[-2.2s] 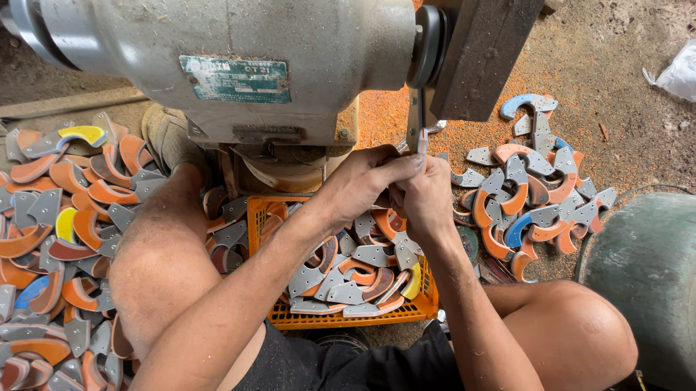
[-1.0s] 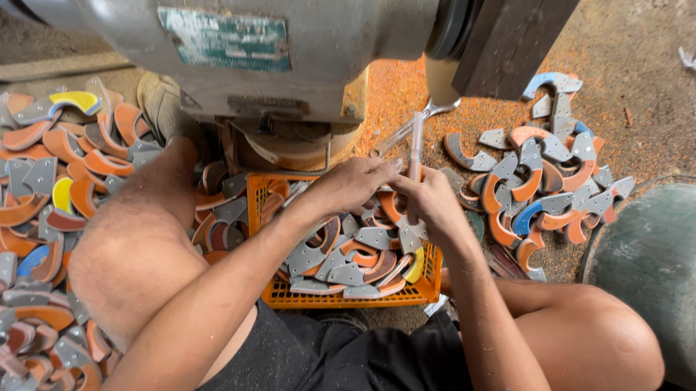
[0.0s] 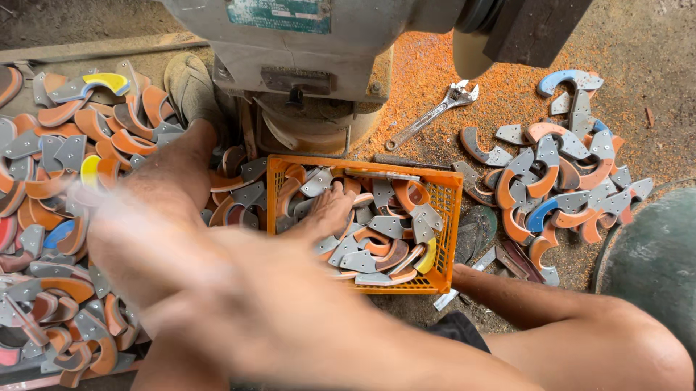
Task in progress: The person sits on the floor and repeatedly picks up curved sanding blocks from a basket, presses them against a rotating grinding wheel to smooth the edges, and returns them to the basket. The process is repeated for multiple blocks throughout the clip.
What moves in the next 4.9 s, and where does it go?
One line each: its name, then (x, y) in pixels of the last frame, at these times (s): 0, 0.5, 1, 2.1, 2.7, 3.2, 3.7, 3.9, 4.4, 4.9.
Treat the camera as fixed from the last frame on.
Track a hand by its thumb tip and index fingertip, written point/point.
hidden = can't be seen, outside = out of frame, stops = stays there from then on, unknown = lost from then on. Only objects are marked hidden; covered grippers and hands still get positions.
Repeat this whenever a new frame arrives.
curved orange block with striped edge: hidden (379, 217) (427, 168) (464, 145) (466, 145) (467, 142) (469, 141) (471, 139) (474, 133) (475, 127)
left hand: (342, 211)/(347, 201) (356, 213)/(387, 218) (439, 169)/(427, 138) (449, 152)/(455, 182) (454, 150)/(456, 182) (456, 148)/(461, 175) (456, 143)/(460, 178) (457, 142)/(459, 180) (458, 136)/(461, 178) (460, 131)/(460, 175)
right hand: (257, 276)/(269, 261) (390, 233)/(406, 196) (402, 199)/(406, 211) (435, 165)/(436, 198) (438, 165)/(439, 196) (438, 163)/(439, 193) (438, 161)/(440, 188) (439, 160)/(442, 186) (441, 154)/(445, 180) (443, 148)/(447, 175)

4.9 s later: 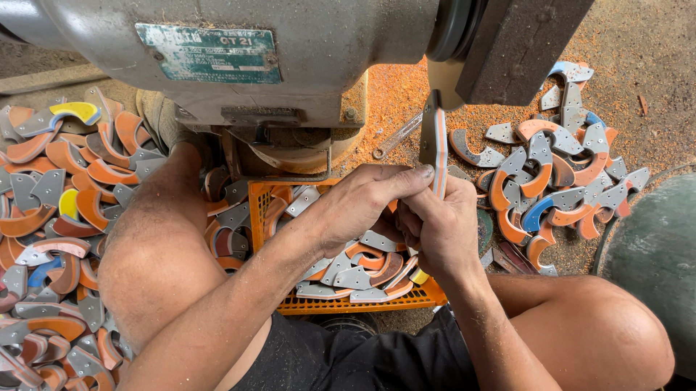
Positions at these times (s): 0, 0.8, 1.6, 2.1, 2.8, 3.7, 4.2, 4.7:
curved orange block with striped edge: (438, 159) (439, 152) (442, 140) (443, 137) (409, 182) (426, 186) (426, 183) (426, 179)
left hand: (420, 167)/(427, 208) (421, 159)/(428, 202) (423, 142)/(427, 192) (425, 135)/(428, 185) (409, 177)/(408, 158) (414, 193)/(422, 189) stops
right hand: (407, 180)/(413, 209) (409, 173)/(414, 203) (412, 159)/(418, 184) (414, 155)/(417, 180) (427, 181)/(410, 187) (436, 168)/(406, 195) (436, 164)/(408, 197) (436, 161)/(408, 200)

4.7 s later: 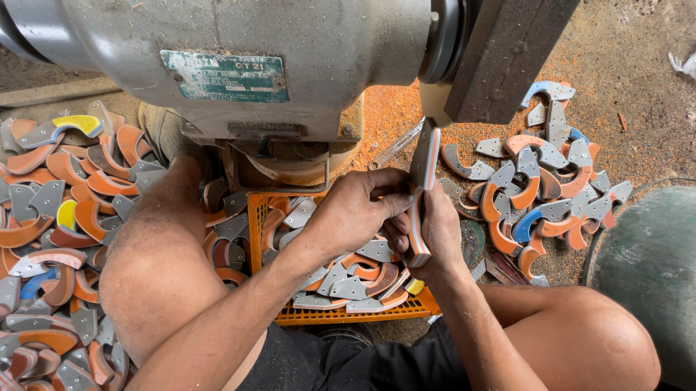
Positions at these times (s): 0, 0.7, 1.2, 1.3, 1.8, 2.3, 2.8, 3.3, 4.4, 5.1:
curved orange block with striped edge: (421, 189) (423, 182) (425, 177) (425, 175) (429, 169) (431, 164) (431, 156) (433, 151) (413, 175) (419, 198)
left hand: (408, 197)/(413, 196) (410, 194)/(416, 188) (412, 190)/(415, 182) (413, 189)/(418, 183) (415, 186)/(418, 184) (418, 180)/(419, 180) (418, 171)/(420, 168) (421, 169)/(422, 167) (408, 178)/(413, 161) (408, 202)/(419, 191)
right hand: (430, 172)/(404, 208) (430, 173)/(408, 205) (432, 170)/(410, 198) (432, 171)/(410, 199) (432, 165)/(412, 192) (439, 158)/(415, 190) (438, 148)/(415, 176) (435, 143)/(416, 168) (421, 153)/(400, 172) (429, 181)/(404, 217)

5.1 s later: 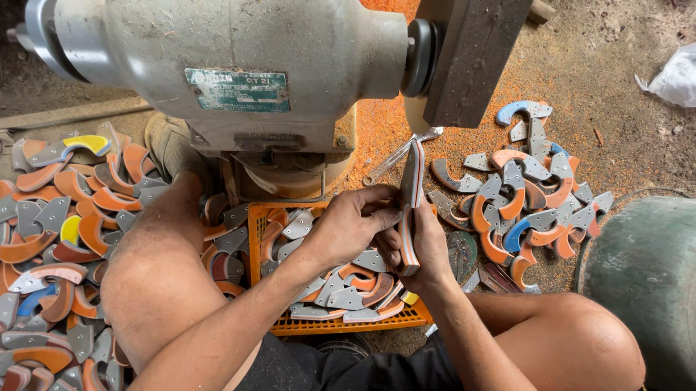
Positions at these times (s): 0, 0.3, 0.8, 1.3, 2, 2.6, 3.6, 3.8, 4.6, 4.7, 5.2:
curved orange block with striped edge: (410, 206) (410, 201) (410, 187) (411, 177) (415, 170) (416, 164) (419, 158) stops
left hand: (400, 209)/(410, 200) (399, 204)/(408, 197) (398, 194)/(408, 187) (400, 185)/(408, 181) (403, 180)/(408, 176) (404, 175)/(410, 173) (407, 165)/(415, 167) (407, 164)/(415, 167) (409, 159)/(417, 165) stops
right hand: (419, 190)/(396, 224) (418, 186)/(396, 225) (421, 171)/(403, 218) (421, 166)/(405, 210) (422, 163)/(398, 189) (425, 154)/(402, 184) (427, 145)/(407, 175) (426, 146)/(409, 176) (422, 144)/(409, 165) (423, 140)/(409, 164) (427, 131)/(408, 156)

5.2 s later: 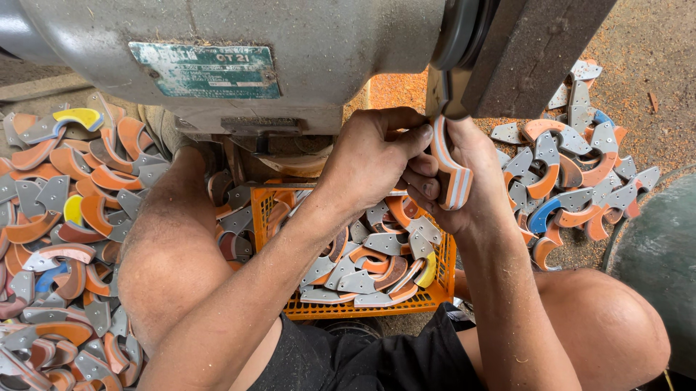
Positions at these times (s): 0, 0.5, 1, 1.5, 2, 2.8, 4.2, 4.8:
curved orange block with striped edge: (439, 127) (437, 126) (417, 138) (420, 179) (426, 170) (430, 138) (411, 152) outside
left hand: (425, 129)/(438, 136) (427, 122)/(436, 133) (406, 142)/(413, 156) (424, 211)/(421, 155) (430, 206)/(410, 206) (426, 169)/(404, 185) (419, 157)/(396, 162) (14, 227)/outside
right hand: (447, 98)/(422, 131) (440, 100)/(426, 136) (428, 118)/(404, 150) (389, 210)/(386, 220) (401, 197)/(391, 214) (402, 164)/(395, 187) (384, 180)/(389, 200) (379, 246)/(384, 235)

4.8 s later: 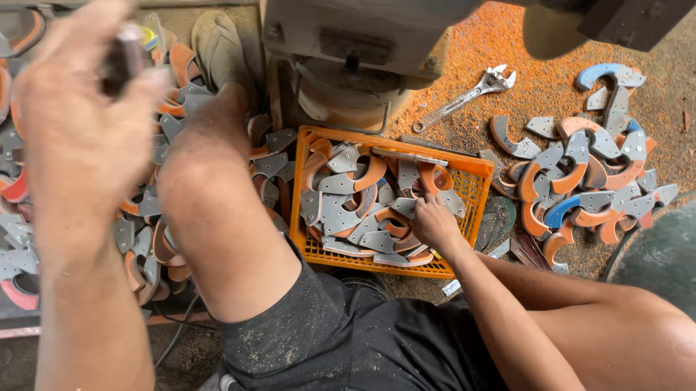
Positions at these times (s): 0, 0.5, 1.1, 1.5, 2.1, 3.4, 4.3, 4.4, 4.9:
curved orange block with striped edge: (123, 60) (101, 140) (84, 202) stops
curved yellow block with metal plate: hidden hidden (435, 216) (495, 158) (531, 137) (534, 123) (541, 115) (542, 114) (548, 104)
left hand: (144, 103)/(125, 42) (106, 136)/(68, 104) (458, 222)/(454, 177) (491, 140)/(483, 133) (505, 151)/(500, 170) (507, 138)/(504, 164) (516, 129)/(505, 165) (516, 129)/(505, 165) (520, 121)/(505, 164)
right hand: (413, 216)/(419, 206) (446, 225)/(458, 200) (456, 172)/(464, 188) (453, 196)/(448, 188) (483, 158)/(473, 187) (482, 151)/(476, 181) (486, 145)/(484, 175) (486, 143)/(485, 175) (492, 137)/(491, 165)

